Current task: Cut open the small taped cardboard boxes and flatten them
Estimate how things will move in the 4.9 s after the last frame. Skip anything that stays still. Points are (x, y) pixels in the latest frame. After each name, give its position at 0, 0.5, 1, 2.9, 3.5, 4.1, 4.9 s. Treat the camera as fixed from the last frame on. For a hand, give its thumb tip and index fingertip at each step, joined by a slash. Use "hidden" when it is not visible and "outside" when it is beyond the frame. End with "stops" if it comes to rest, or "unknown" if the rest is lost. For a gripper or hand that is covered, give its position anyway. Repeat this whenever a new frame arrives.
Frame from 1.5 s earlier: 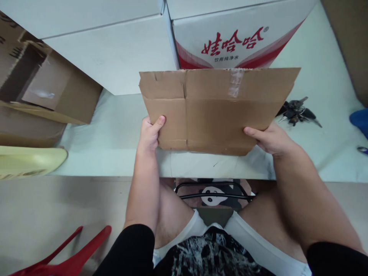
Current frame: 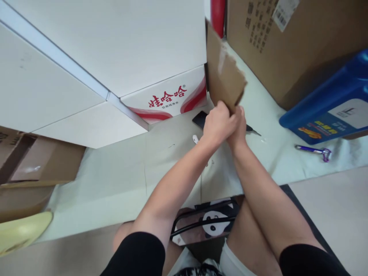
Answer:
small brown cardboard box: (224, 71) (220, 86) (218, 96) stops
small brown cardboard box: (49, 159) (49, 159) (49, 159) (47, 186) (157, 190) (182, 203) (181, 206)
right hand: (221, 112)/(222, 104) (222, 114)/(225, 104) (223, 113)/(224, 111) (167, 190)/(168, 187) (195, 199)/(193, 184) (197, 219)/(208, 213) (193, 225)/(198, 210)

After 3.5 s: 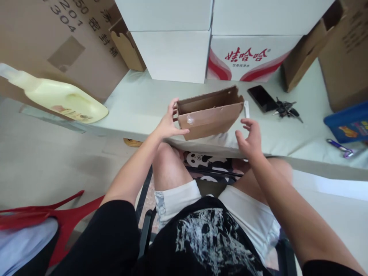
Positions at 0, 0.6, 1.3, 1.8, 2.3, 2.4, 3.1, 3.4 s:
small brown cardboard box: (210, 115) (231, 130) (232, 131) (238, 133) (236, 126) (234, 125) stops
left hand: (191, 133)/(180, 97) (204, 145)/(200, 107) (207, 143)/(201, 127) (202, 140)/(201, 142) (204, 143)/(203, 140) (206, 143)/(206, 138) (213, 121)/(207, 116) (200, 118)/(196, 105)
right hand: (236, 132)/(240, 122) (255, 126)/(259, 129) (256, 124)/(255, 125) (275, 112)/(256, 120) unknown

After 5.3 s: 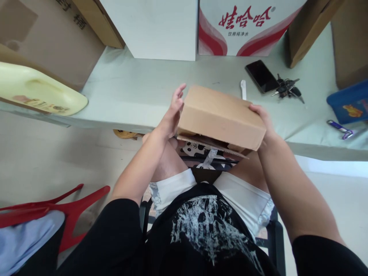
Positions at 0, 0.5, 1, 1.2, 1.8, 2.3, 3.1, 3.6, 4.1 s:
small brown cardboard box: hidden (224, 117) (225, 110) (221, 108) (223, 106) (227, 108) (222, 109) stops

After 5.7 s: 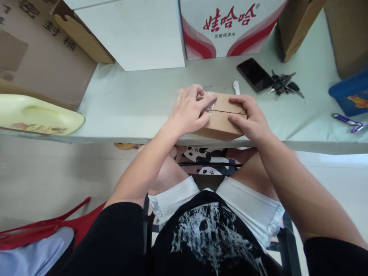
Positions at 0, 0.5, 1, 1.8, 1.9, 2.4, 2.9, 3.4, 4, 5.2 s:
white utility knife: (236, 87) (236, 87) (236, 87) (264, 92) (260, 92) (253, 95) (246, 100) (241, 101) (240, 103) (239, 104)
right hand: (226, 116)/(227, 101) (245, 98)/(238, 92) (230, 97)/(241, 99) (213, 102)/(218, 103) (212, 104)/(218, 105) (214, 98)/(217, 107) (216, 107)/(217, 108) (213, 107)/(214, 110) stops

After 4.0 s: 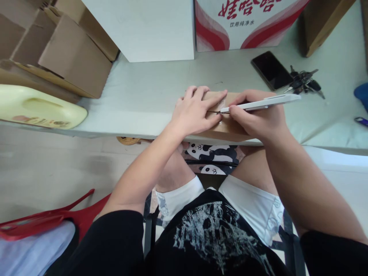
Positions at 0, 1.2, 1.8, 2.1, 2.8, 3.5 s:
white utility knife: (262, 103) (262, 105) (264, 103) (298, 97) (269, 104) (265, 94)
left hand: (218, 115)/(224, 93) (218, 115)/(224, 92) (219, 115)/(224, 92) (218, 115)/(225, 92) (218, 116)/(223, 94) (188, 113)/(185, 116)
right hand: (229, 108)/(232, 113) (229, 108)/(231, 110) (233, 109)/(235, 113) (258, 99)/(263, 101) (265, 117)/(270, 110) (257, 134)/(257, 128)

